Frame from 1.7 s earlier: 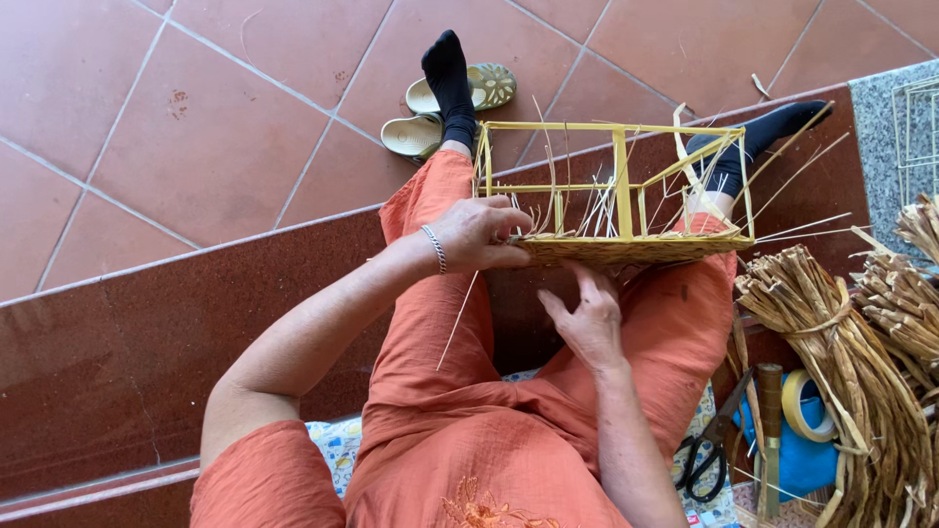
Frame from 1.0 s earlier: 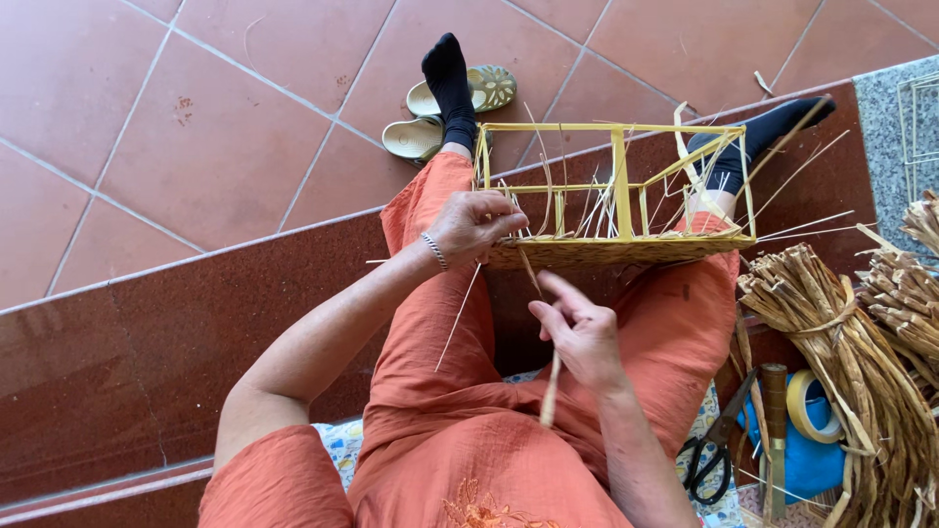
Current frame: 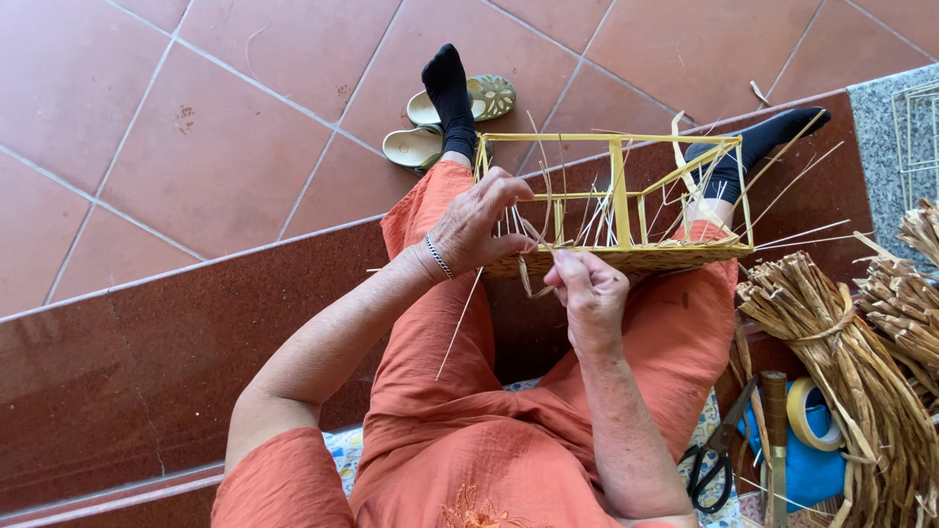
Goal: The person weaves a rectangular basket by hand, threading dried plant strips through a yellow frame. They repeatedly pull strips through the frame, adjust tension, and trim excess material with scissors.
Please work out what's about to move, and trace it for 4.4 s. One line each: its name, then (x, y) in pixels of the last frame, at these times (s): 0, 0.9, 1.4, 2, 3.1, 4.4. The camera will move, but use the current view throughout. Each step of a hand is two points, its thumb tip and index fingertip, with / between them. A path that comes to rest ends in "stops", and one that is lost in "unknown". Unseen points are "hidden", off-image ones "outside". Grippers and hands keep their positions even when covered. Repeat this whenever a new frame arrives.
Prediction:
dried plant strip: (531, 285) (531, 224) (530, 225) (525, 232) (519, 266) (595, 279)
left hand: (527, 243)/(527, 198) (520, 221)/(527, 215) (522, 235)/(519, 225) (521, 247)/(524, 234) (499, 259)/(517, 225) (506, 226)/(530, 208)
right hand: (567, 255)/(556, 277) (536, 272)/(532, 247) (535, 272)/(534, 251) (525, 263)/(533, 258) (515, 290)/(525, 278) (604, 287)/(586, 280)

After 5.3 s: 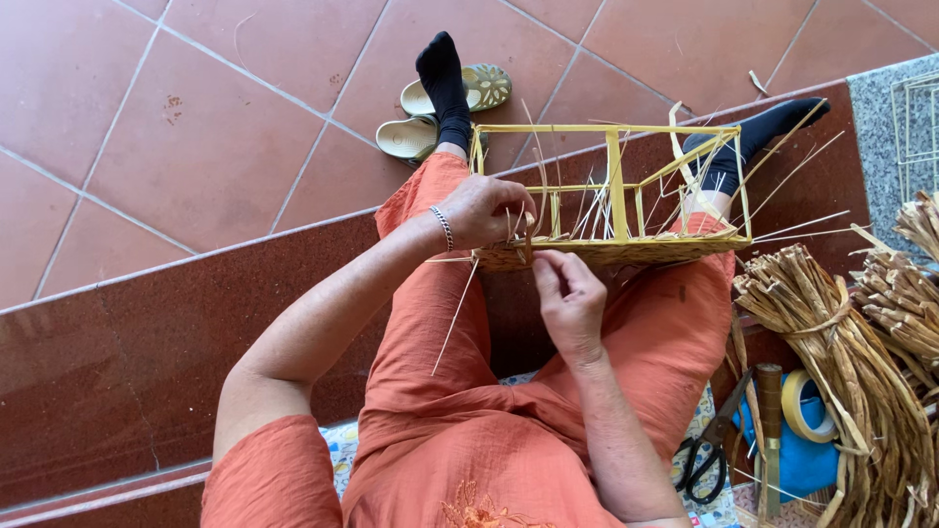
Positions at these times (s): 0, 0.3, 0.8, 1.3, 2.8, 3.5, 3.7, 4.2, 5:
dried plant strip: (525, 246) (524, 254) (526, 245) (521, 232) (516, 242) (520, 290) (520, 303) (532, 270) (531, 225)
left hand: (525, 221)/(529, 216) (521, 237)/(518, 225) (516, 239)/(517, 226) (507, 235)/(520, 236) (516, 244)/(518, 235) (501, 249)/(524, 231) (516, 254)/(515, 232) (509, 243)/(513, 238) (507, 230)/(510, 207)
right hand: (539, 261)/(539, 252) (530, 270)/(529, 248) (531, 272)/(526, 250) (528, 263)/(531, 249) (519, 256)/(525, 255) (541, 298)/(554, 271) (524, 266)/(528, 266) (541, 286)/(542, 289) (539, 271)/(538, 285)

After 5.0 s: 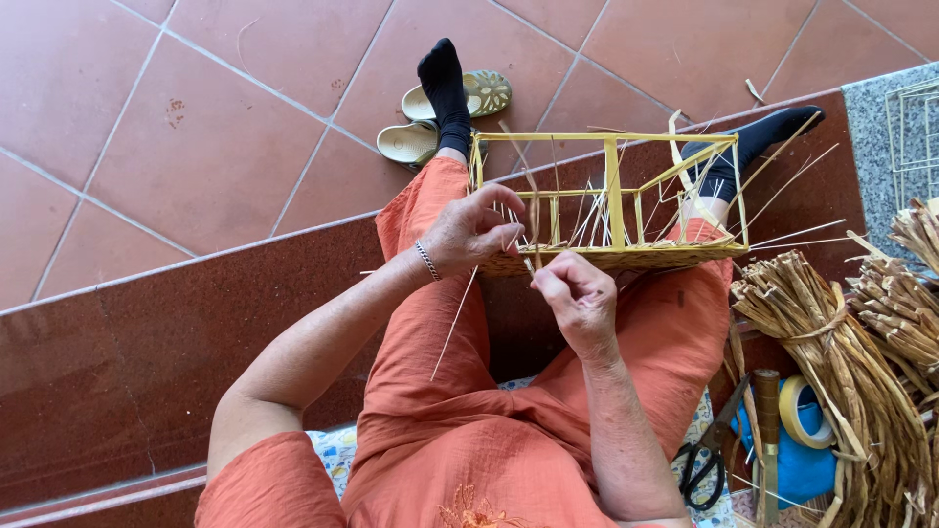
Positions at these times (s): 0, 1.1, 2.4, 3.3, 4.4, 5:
dried plant strip: (536, 227) (541, 225) (531, 243) (536, 262) (502, 251) (493, 252)
left hand: (512, 231)/(514, 209) (536, 225)/(544, 217) (536, 242)/(534, 234) (541, 244)/(531, 237) (539, 238)/(542, 194) (540, 224)/(548, 217)
right hand: (543, 272)/(542, 287) (544, 271)/(548, 249) (541, 259)/(554, 251) (539, 274)/(545, 267) (547, 269)/(545, 282) (563, 251)/(552, 250)

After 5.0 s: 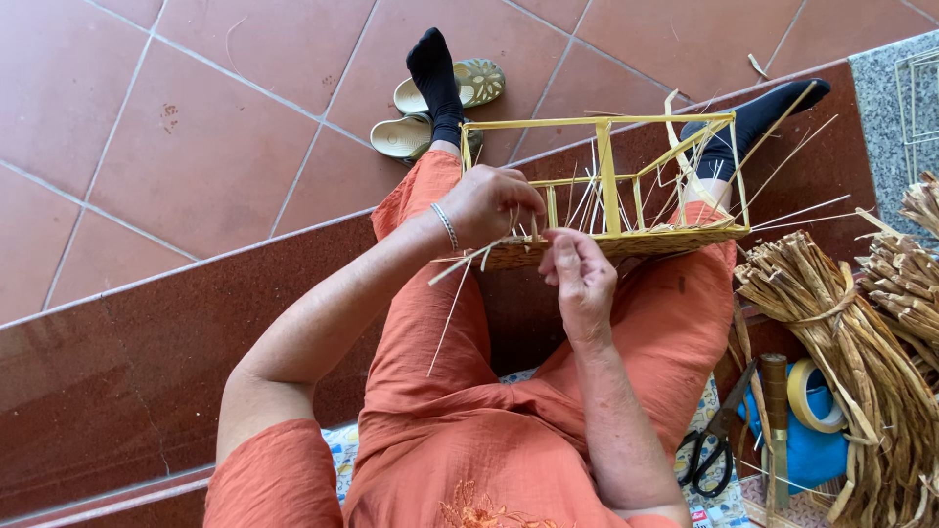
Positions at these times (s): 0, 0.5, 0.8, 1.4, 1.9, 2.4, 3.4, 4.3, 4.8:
dried plant strip: (484, 249) (513, 226) (515, 228) (540, 232) (532, 234) (534, 225) (528, 240) (514, 288) (524, 253)
left hand: (531, 219)/(539, 212) (524, 236)/(527, 223) (525, 236)/(524, 224) (528, 241)/(535, 226) (529, 240)/(539, 227) (518, 232)/(522, 231) (523, 237)/(525, 231) (519, 254)/(522, 234) (510, 250)/(509, 238)
right hand: (555, 246)/(544, 245) (538, 267)/(538, 246) (536, 267)/(537, 245) (531, 251)/(541, 243) (528, 249)/(537, 251) (531, 251)/(541, 247) (531, 253)/(537, 255) (518, 266)/(516, 265) (531, 276)/(535, 266)

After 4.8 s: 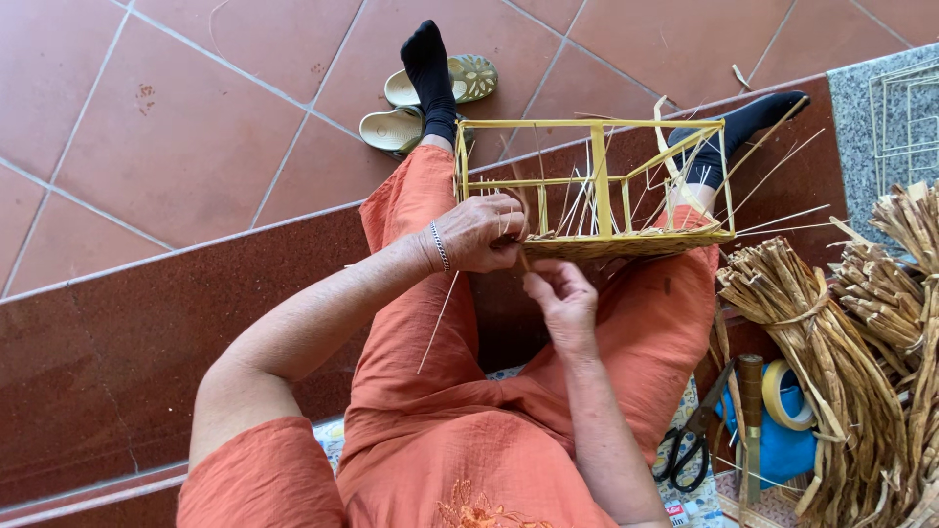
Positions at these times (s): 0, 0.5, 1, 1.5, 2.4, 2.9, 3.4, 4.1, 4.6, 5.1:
dried plant strip: (524, 252) (569, 271) (536, 252) (537, 221) (534, 223) (534, 222) (534, 218) (529, 230) (533, 270) (533, 258)
left hand: (512, 249)/(511, 237) (486, 229)/(528, 196) (530, 237)/(533, 204) (532, 217)/(534, 208) (530, 230)/(527, 220) (530, 234)/(529, 227) (528, 231)/(526, 226) (525, 233)/(531, 228) (522, 233)/(529, 231) (533, 244)/(536, 231)
right hand: (530, 276)/(534, 266) (575, 279)/(569, 259) (548, 257)/(548, 277) (562, 243)/(555, 243) (536, 244)/(547, 254) (536, 244)/(546, 250) (536, 244)/(546, 248) (540, 250)/(546, 256) (548, 300)/(548, 300) (543, 243)/(543, 241)

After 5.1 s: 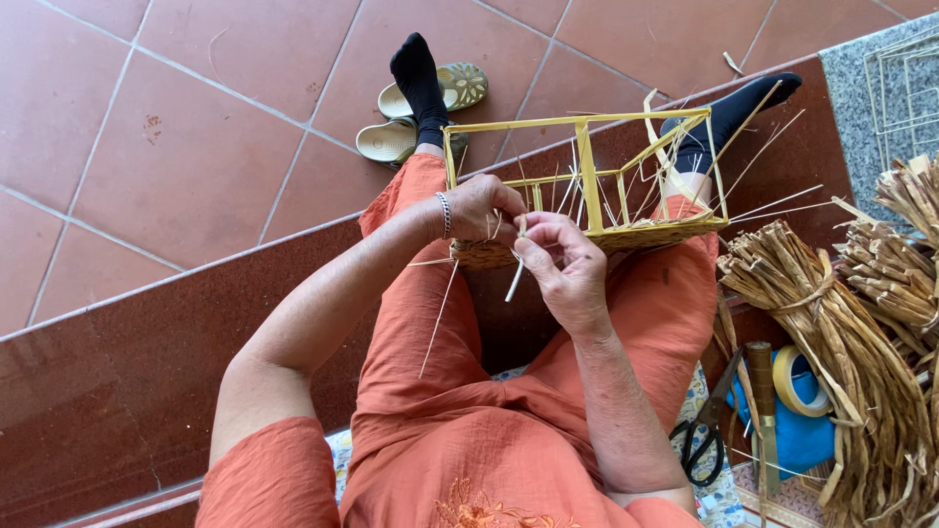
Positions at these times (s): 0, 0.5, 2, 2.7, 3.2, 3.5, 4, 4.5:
dried plant strip: (519, 258) (525, 221) (520, 230) (539, 241) (522, 228) (518, 227) (517, 232) (514, 241)
left hand: (520, 244)/(523, 230) (519, 219)/(537, 158) (529, 233)/(534, 228) (527, 217)/(530, 208) (522, 228)/(530, 225) (525, 236)/(528, 230) stops
right hand: (525, 242)/(524, 241) (536, 253)/(536, 262) (534, 245)/(534, 260) (549, 245)/(533, 260) (539, 251)/(543, 219) (540, 257)/(552, 255) (528, 250)/(541, 252) (525, 255)/(538, 254)

